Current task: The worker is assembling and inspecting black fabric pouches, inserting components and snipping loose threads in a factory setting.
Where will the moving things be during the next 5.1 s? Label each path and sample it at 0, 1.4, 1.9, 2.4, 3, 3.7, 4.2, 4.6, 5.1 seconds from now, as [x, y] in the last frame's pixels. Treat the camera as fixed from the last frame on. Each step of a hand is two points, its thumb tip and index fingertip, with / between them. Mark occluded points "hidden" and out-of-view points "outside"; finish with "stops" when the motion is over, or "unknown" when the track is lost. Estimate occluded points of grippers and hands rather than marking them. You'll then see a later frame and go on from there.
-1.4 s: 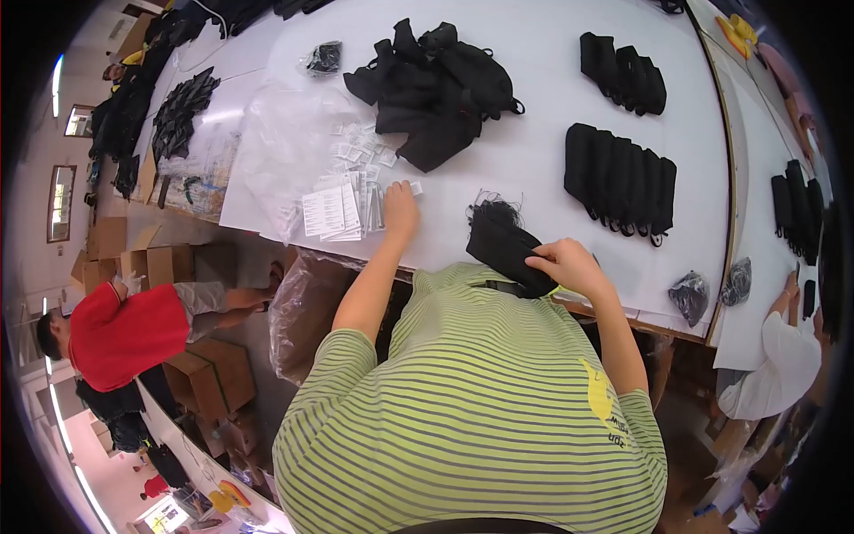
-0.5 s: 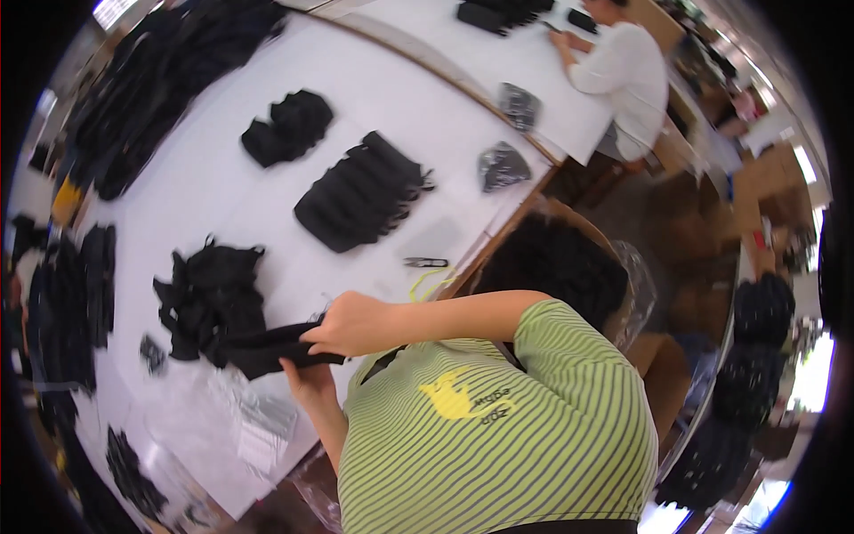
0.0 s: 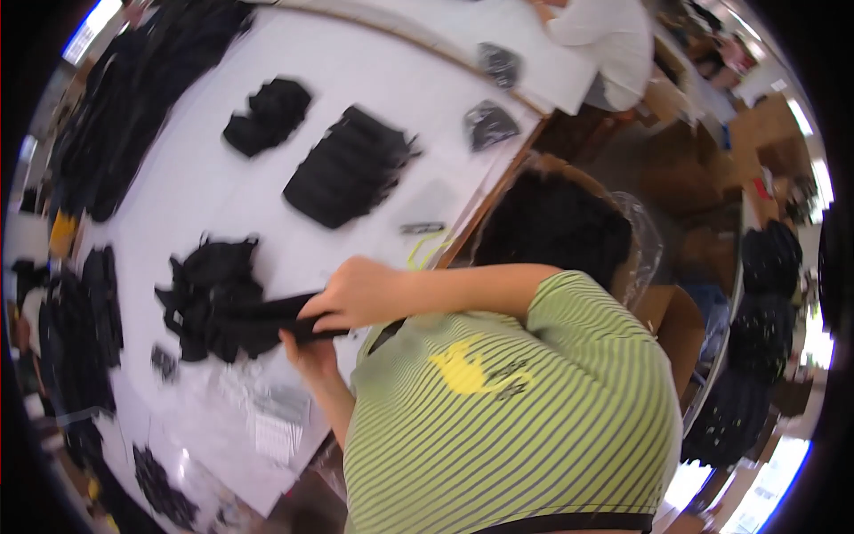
black zippered fabric pouch: [278, 320] [274, 331] [280, 315] [315, 286] [328, 260] [396, 119] [387, 116] stops
thin black tag string: hidden hidden hidden hidden hidden [351, 335] [313, 335] stops
left hand: [276, 335]/[292, 302] [247, 325]/[267, 320] [251, 335]/[258, 313] [296, 312]/[277, 308] [301, 285]/[295, 285] [355, 334]/[350, 340] [310, 343]/[308, 338] [314, 345]/[311, 338] [315, 346]/[315, 337]
right hand: [321, 327]/[311, 314] [316, 343]/[314, 340] [318, 304]/[301, 267] [339, 264]/[331, 251] [348, 231]/[338, 220] [406, 126]/[418, 121] [350, 267]/[348, 271] [320, 341]/[314, 339] [304, 331]/[306, 332]

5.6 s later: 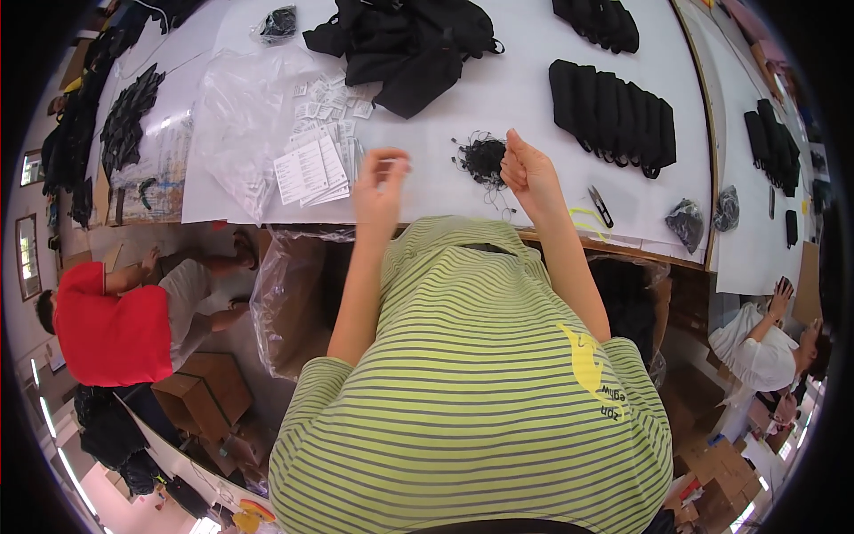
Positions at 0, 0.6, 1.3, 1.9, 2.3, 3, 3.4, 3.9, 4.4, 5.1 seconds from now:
black zippered fabric pouch: [416, 84] [416, 84] [416, 84] [416, 84] [416, 84] [416, 84] [440, 90] [431, 142] [438, 165] [451, 163]
thin black tag string: [508, 147] [485, 176] [447, 181] [461, 167] [479, 156] [528, 106] [535, 110] [457, 166] [450, 194] [490, 161]
black card hang tag: hidden [282, 186] [424, 201] [431, 184] [466, 185] [532, 94] [536, 99] hidden hidden hidden
left hand: [403, 164]/[400, 157] [302, 182]/[287, 187] [429, 199]/[424, 191] [439, 184]/[440, 170] [470, 158]/[471, 159] [491, 71]/[482, 65] [454, 61]/[445, 55] [425, 173]/[424, 163] [436, 199]/[431, 193] [443, 171]/[436, 172]
right hand: [515, 134]/[508, 151] [490, 174]/[485, 175] [451, 189]/[458, 192] [460, 174]/[467, 167] [485, 161]/[491, 157] [533, 106]/[534, 114] [539, 111]/[541, 116] [465, 163]/[465, 162] [455, 200]/[455, 192] [492, 167]/[493, 160]

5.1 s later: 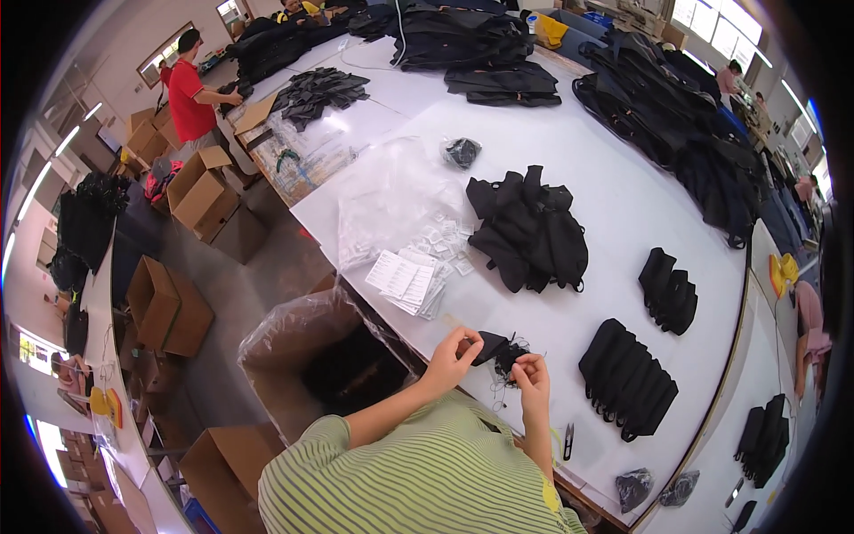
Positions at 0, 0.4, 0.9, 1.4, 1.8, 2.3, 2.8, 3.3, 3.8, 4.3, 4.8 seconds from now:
black zippered fabric pouch: [490, 346] [490, 343] [478, 343] [480, 345] [482, 345] [515, 362] [549, 393] [544, 400] [542, 411] stops
thin black tag string: [514, 362] [520, 361] [523, 355] [533, 357] [530, 354] [541, 343] [558, 362] [584, 363] [626, 370] [623, 366] hidden
black card hang tag: hidden [516, 352] [517, 346] [531, 337] [543, 328] [560, 316] [543, 333] [544, 395] [583, 387] [580, 383] [522, 386]
white printed card tag: hidden hidden hidden hidden hidden hidden hidden [528, 386] [566, 380] [567, 373] [521, 366]
left hand: [481, 347]/[477, 345] [509, 365]/[507, 365] [518, 359]/[515, 360] [527, 360]/[524, 359] [523, 362]/[521, 361] [527, 342]/[532, 344] [534, 386]/[547, 361] [531, 401]/[538, 389] [531, 406]/[537, 399] [525, 403]/[529, 389] [506, 405]/[524, 398]
right hand: [512, 366]/[516, 362] [525, 360]/[528, 359] [530, 353]/[530, 364] [542, 349]/[541, 362] [534, 351]/[537, 364] [550, 333]/[554, 346] [567, 349]/[570, 364] [621, 347]/[604, 363] [662, 364]/[647, 376] [655, 361]/[638, 371] [552, 356]/[505, 360]

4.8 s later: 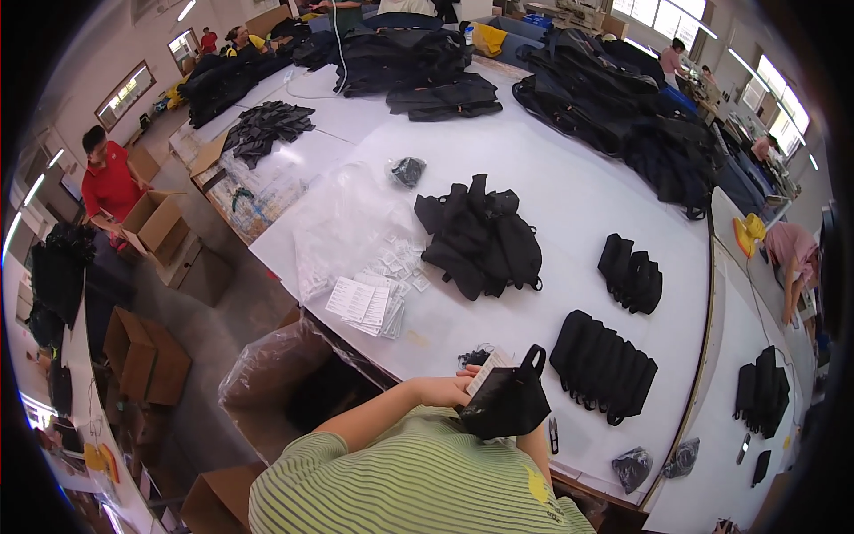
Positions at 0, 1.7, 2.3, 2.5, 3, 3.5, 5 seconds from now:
black zippered fabric pouch: [514, 406] [498, 399] [488, 362] [497, 370] [501, 401] [496, 400] [526, 423]
black card hang tag: [491, 388] hidden [580, 373] [583, 373] [565, 361] [555, 361] [486, 269]
white printed card tag: [487, 370] hidden hidden hidden [585, 366] [560, 363] [529, 345]
left hand: [479, 409]/[497, 400] [502, 384]/[509, 386] [480, 359]/[478, 346] [482, 369]/[480, 357] [487, 394]/[484, 382] [483, 396]/[481, 383] [521, 346]/[509, 325]
right hand: [516, 355]/[470, 366] [525, 387]/[529, 370] [571, 379]/[574, 378] [578, 375]/[582, 373] [579, 367]/[571, 363] [574, 362]/[558, 372] [533, 441]/[542, 455]

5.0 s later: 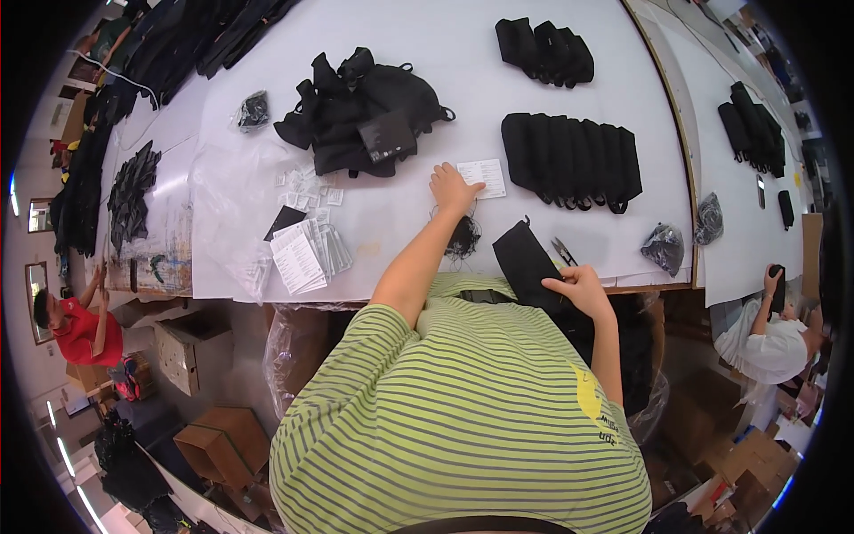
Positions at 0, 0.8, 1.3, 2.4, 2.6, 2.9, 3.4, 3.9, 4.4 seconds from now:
black zippered fabric pouch: [528, 266] [521, 259] [509, 264] [505, 263] [505, 263] [503, 260] [483, 237] [458, 322] [439, 318]
black card hang tag: [387, 136] [428, 171] [406, 232] [406, 232] [406, 232] hidden hidden hidden hidden
white printed card tag: [482, 179] [413, 149] [383, 236] [383, 236] [383, 236] hidden hidden hidden hidden
stack of white printed cards: [299, 258] [299, 258] [299, 258] [296, 247] [318, 237] [398, 235] [391, 243] [371, 253] [371, 253]
left hand: [475, 184]/[449, 172] [411, 164]/[397, 152] [354, 234]/[323, 217] [292, 251]/[288, 246] [314, 239]/[311, 229] [393, 233]/[372, 228] [424, 245]/[392, 218] [435, 342]/[438, 333] [414, 275]/[418, 270]
right hand: [547, 282]/[565, 290] [540, 272]/[551, 279] [528, 273]/[542, 278] [521, 271]/[533, 277] [520, 270]/[533, 277] [520, 273]/[543, 280] [508, 268]/[523, 265] [498, 334]/[480, 321] [485, 348]/[475, 338]

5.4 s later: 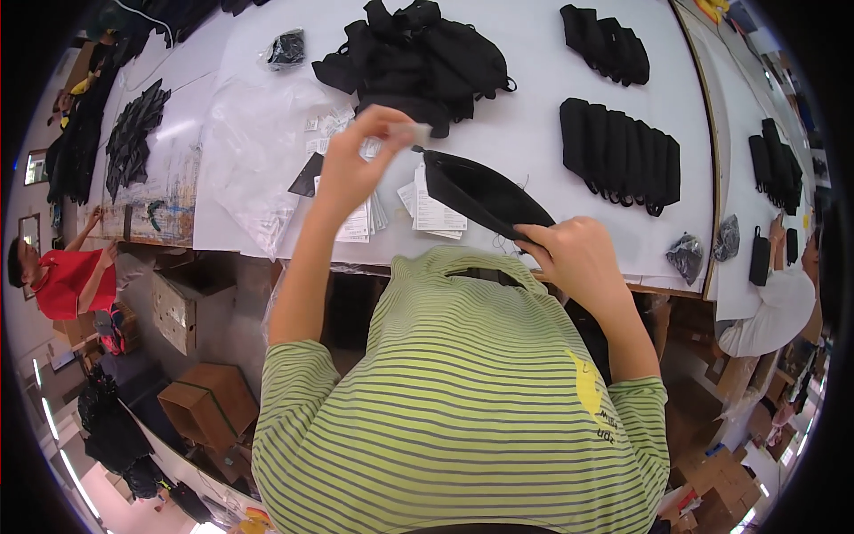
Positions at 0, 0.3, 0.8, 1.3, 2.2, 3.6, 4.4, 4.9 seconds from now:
black zippered fabric pouch: [486, 195] [477, 207] [475, 272] [467, 278] [440, 220] [467, 233] [454, 217] [455, 179]
small white desiccant packet: [412, 133] [465, 203] hidden hidden hidden hidden hidden hidden
left hand: [405, 137]/[401, 126] [455, 214]/[451, 203] [448, 283]/[453, 243] [436, 255]/[426, 233] [422, 208]/[440, 187] [465, 208]/[484, 197] [444, 182]/[466, 186] [414, 166]/[438, 147]
right hand: [524, 245]/[529, 234] [516, 250]/[513, 235] [519, 299]/[503, 290] [514, 303]/[503, 292] [502, 262]/[512, 228] [508, 230]/[521, 225] [471, 269]/[481, 259] [487, 252]/[506, 218]

